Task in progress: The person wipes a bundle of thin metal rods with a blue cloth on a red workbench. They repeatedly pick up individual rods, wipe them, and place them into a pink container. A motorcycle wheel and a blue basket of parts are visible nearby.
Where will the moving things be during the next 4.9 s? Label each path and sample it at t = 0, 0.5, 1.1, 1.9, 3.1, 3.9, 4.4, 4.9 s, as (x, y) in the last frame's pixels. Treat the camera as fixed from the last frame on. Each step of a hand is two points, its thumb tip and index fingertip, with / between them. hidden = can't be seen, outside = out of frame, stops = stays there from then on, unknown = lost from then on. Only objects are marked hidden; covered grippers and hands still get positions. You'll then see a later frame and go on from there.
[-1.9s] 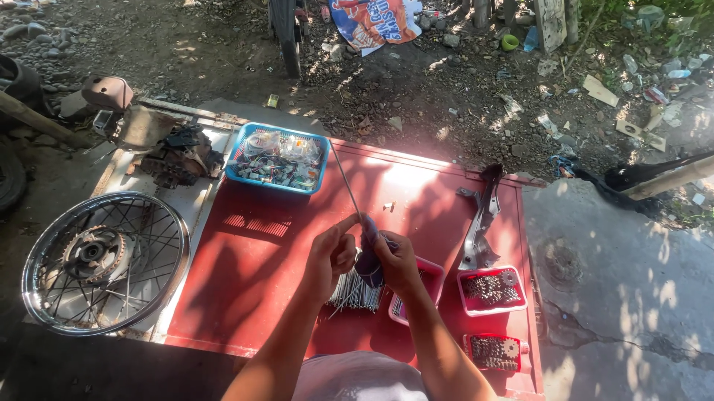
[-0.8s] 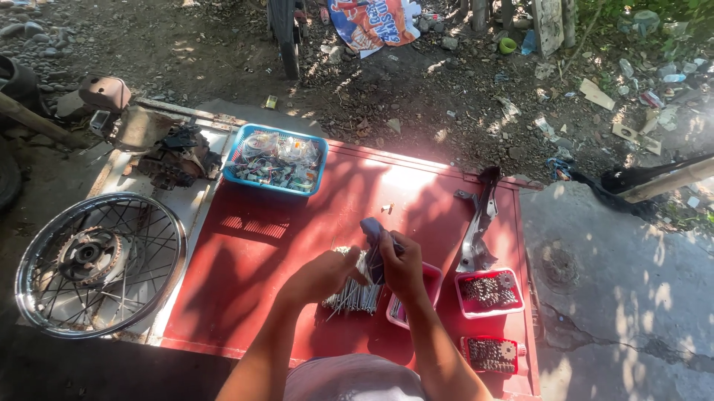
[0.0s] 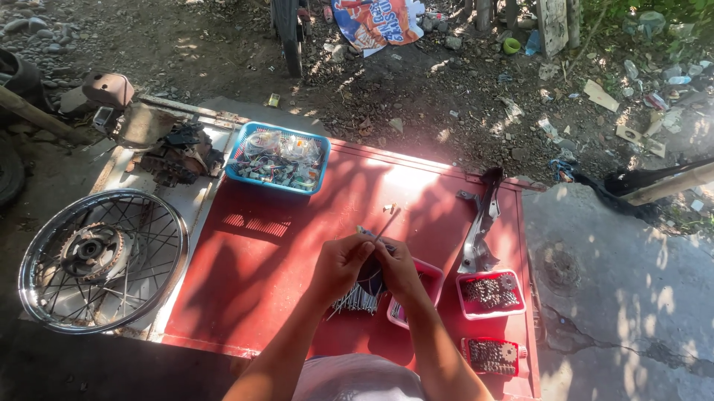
blue cloth: (370, 263) (373, 244) (386, 240) (424, 238) (469, 237) (396, 242) (413, 246) (411, 264)
thin metal spoke: (379, 234) (383, 239) (446, 220) (430, 231) (434, 250) (419, 220) (419, 229) (423, 234)
left hand: (368, 245)/(379, 247) (364, 255)/(371, 262) (371, 249)/(386, 257) (385, 255)/(385, 277) (395, 260)/(389, 286) (392, 236)/(392, 264) (398, 250)/(395, 284) (385, 257)/(381, 267)
right hand: (370, 241)/(362, 254) (378, 231)/(371, 228) (389, 226)/(390, 238) (442, 214)/(431, 236) (487, 224)/(476, 234) (399, 226)/(397, 238) (419, 229)/(415, 216) (411, 241)/(401, 237)

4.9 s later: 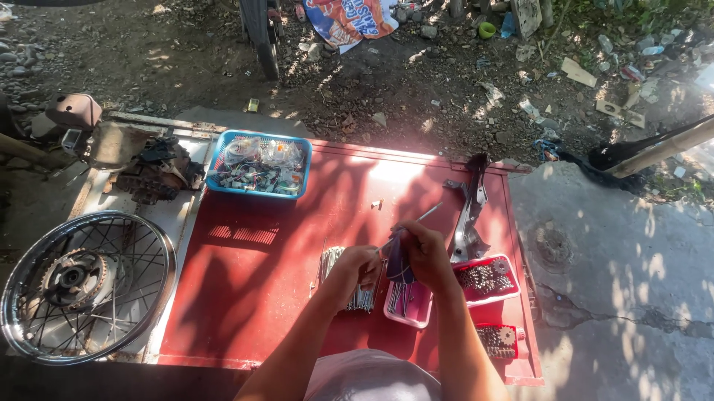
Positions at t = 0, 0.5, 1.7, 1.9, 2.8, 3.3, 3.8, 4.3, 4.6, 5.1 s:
blue cloth: (398, 260) (389, 236) (392, 226) (410, 237) (411, 249) (407, 251) (431, 250) (443, 254) (427, 259) (439, 274)
thin metal spoke: (408, 228) (389, 212) (385, 234) (405, 242) (404, 247) (400, 249) (415, 251) (419, 254) stops
left hand: (371, 255)/(368, 266) (377, 247)/(386, 255) (386, 239)/(391, 257) (388, 257)/(391, 279) (373, 263)/(380, 283) (368, 256)/(371, 284) (383, 270)/(385, 277) (382, 272)/(381, 281) (397, 263)/(404, 286) (395, 261)/(398, 289)
right hand: (397, 236)/(387, 234) (375, 230)/(403, 221) (392, 223)/(380, 231) (419, 221)/(407, 224) (422, 236)/(416, 240) (419, 235)/(411, 240) (447, 235)/(435, 239) (455, 239)/(448, 234) (431, 243)/(426, 250) (438, 267)/(441, 239)

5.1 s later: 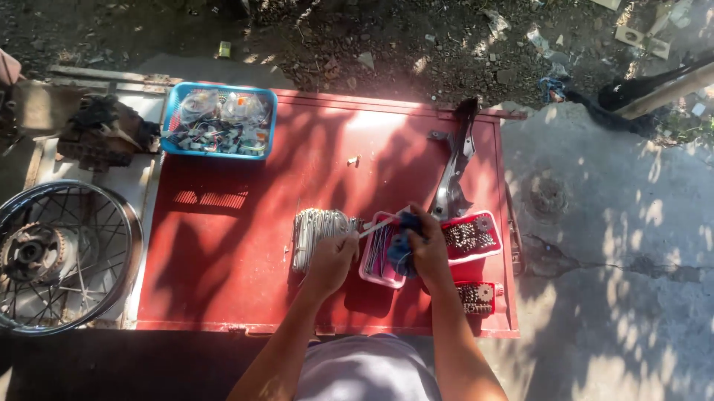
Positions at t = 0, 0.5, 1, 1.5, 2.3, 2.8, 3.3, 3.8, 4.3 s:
blue cloth: (403, 244) (386, 265) (377, 259) (365, 247) (336, 254) (329, 256) (332, 266) (357, 231) (355, 227)
thin metal spoke: (383, 224) (378, 233) (380, 232) (365, 230) (328, 238) (325, 243) (334, 249) (339, 241) (345, 230)
left hand: (353, 233)/(355, 263) (375, 228)/(377, 232) (383, 237)/(378, 236) (368, 226)/(363, 227) (324, 238)/(323, 237) (330, 240)/(329, 233) (333, 248)/(339, 243) (321, 244)/(330, 249) (336, 241)/(342, 245)
right hand: (402, 237)/(407, 206) (380, 242)/(380, 242) (376, 241)/(373, 243) (362, 229)/(368, 232) (331, 243)/(331, 241) (326, 248)/(333, 239) (329, 252)/(336, 248) (364, 219)/(377, 212) (364, 215)/(363, 215)

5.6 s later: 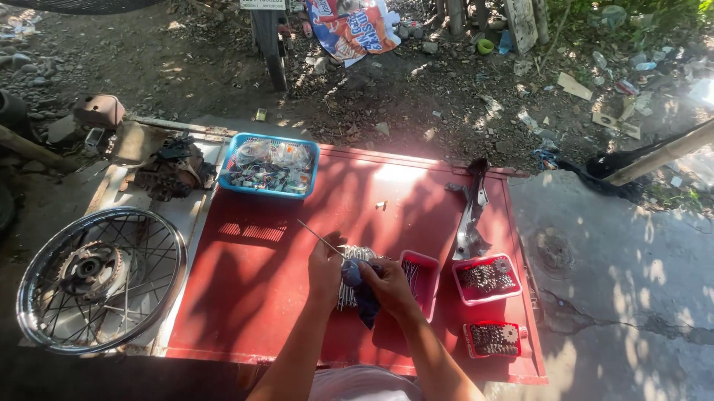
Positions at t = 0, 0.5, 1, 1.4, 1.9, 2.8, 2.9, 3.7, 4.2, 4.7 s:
blue cloth: (361, 287) (382, 258) (378, 263) (361, 275) (370, 276) (382, 255) (370, 275) (370, 280) (369, 274) (368, 267)
thin metal spoke: (328, 244) (370, 270) (373, 246) (348, 214) (353, 267) (369, 264) (347, 240) (355, 262) (354, 270) (343, 289)
left hand: (339, 260)/(337, 234) (345, 276)/(378, 277) (356, 264)/(385, 248) (353, 255)/(364, 239) (342, 278)/(363, 274) (341, 271)/(368, 269) (336, 258)/(355, 249) (347, 271)/(359, 274) (337, 282)/(360, 280) (344, 282)/(367, 283)
right hand: (355, 264)/(359, 284) (398, 233)/(387, 253) (386, 238)/(376, 256) (363, 251)/(357, 272) (378, 249)/(375, 270) (392, 231)/(380, 252) (375, 247)/(373, 270) (371, 251)/(360, 270) (369, 247)/(366, 274) (374, 244)/(372, 270)

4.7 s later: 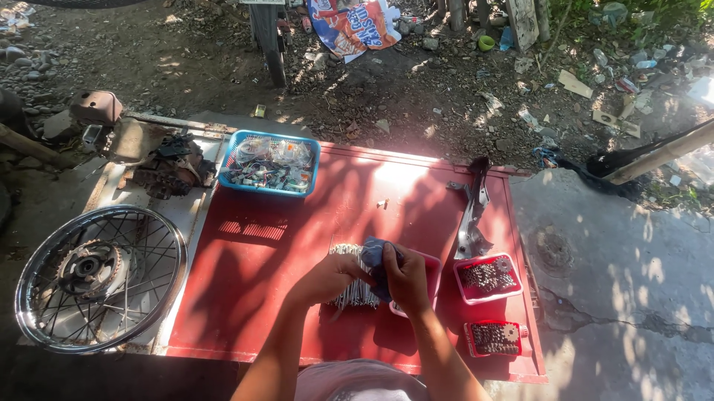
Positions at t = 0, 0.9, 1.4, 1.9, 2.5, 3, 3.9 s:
blue cloth: (378, 267) (432, 238) (424, 247) (390, 244) (326, 283) (337, 288) (376, 281)
thin metal spoke: (353, 290) (388, 260) (384, 267) (369, 237) (343, 296) (345, 288) (366, 243)
left hand: (352, 282)/(376, 283) (362, 269)/(366, 282) (362, 270)/(362, 290) (350, 251)/(358, 268) (336, 244)/(345, 250) (336, 249)/(349, 252) (356, 226)/(367, 232)
right hand: (384, 245)/(382, 270) (447, 230)/(455, 221) (433, 235)/(434, 222) (407, 236)/(406, 222) (318, 273)/(318, 284) (341, 262)/(332, 279) (366, 256)/(371, 278)

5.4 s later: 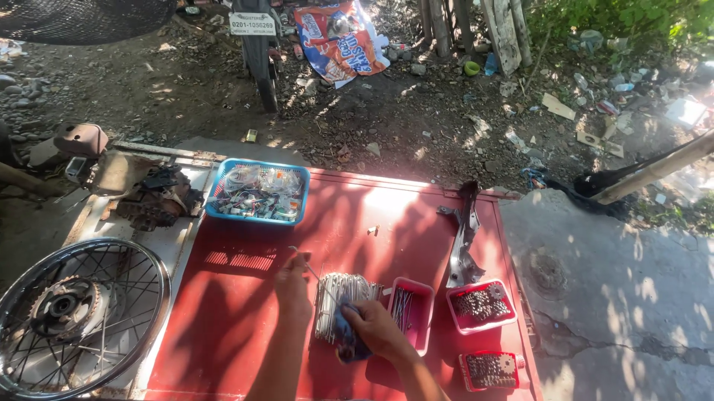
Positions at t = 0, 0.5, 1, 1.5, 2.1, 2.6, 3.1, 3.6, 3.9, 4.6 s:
blue cloth: (349, 332) (361, 350) (354, 313) (393, 291) (365, 301) (365, 328) (359, 315) (363, 302) (329, 327) (310, 360)
thin metal spoke: (319, 280) (306, 278) (357, 307) (342, 285) (367, 329) (325, 278) (361, 313) (339, 289) (328, 303) (293, 303)
left hand: (300, 257)/(308, 254) (283, 250)/(291, 252) (346, 283)/(351, 282) (308, 267)/(320, 267) (356, 294)/(367, 286) (300, 257)/(305, 254) (353, 280)/(361, 279) (318, 273)/(326, 272) (321, 290)/(328, 285) (289, 280)/(298, 273)
right hand: (343, 312)/(346, 329) (346, 333)/(350, 343) (356, 296)/(349, 303) (397, 275)/(389, 278) (361, 294)/(356, 292) (358, 316)/(355, 325) (359, 304)/(355, 314) (368, 289)/(361, 286) (329, 316)/(325, 319) (303, 353)/(294, 356)

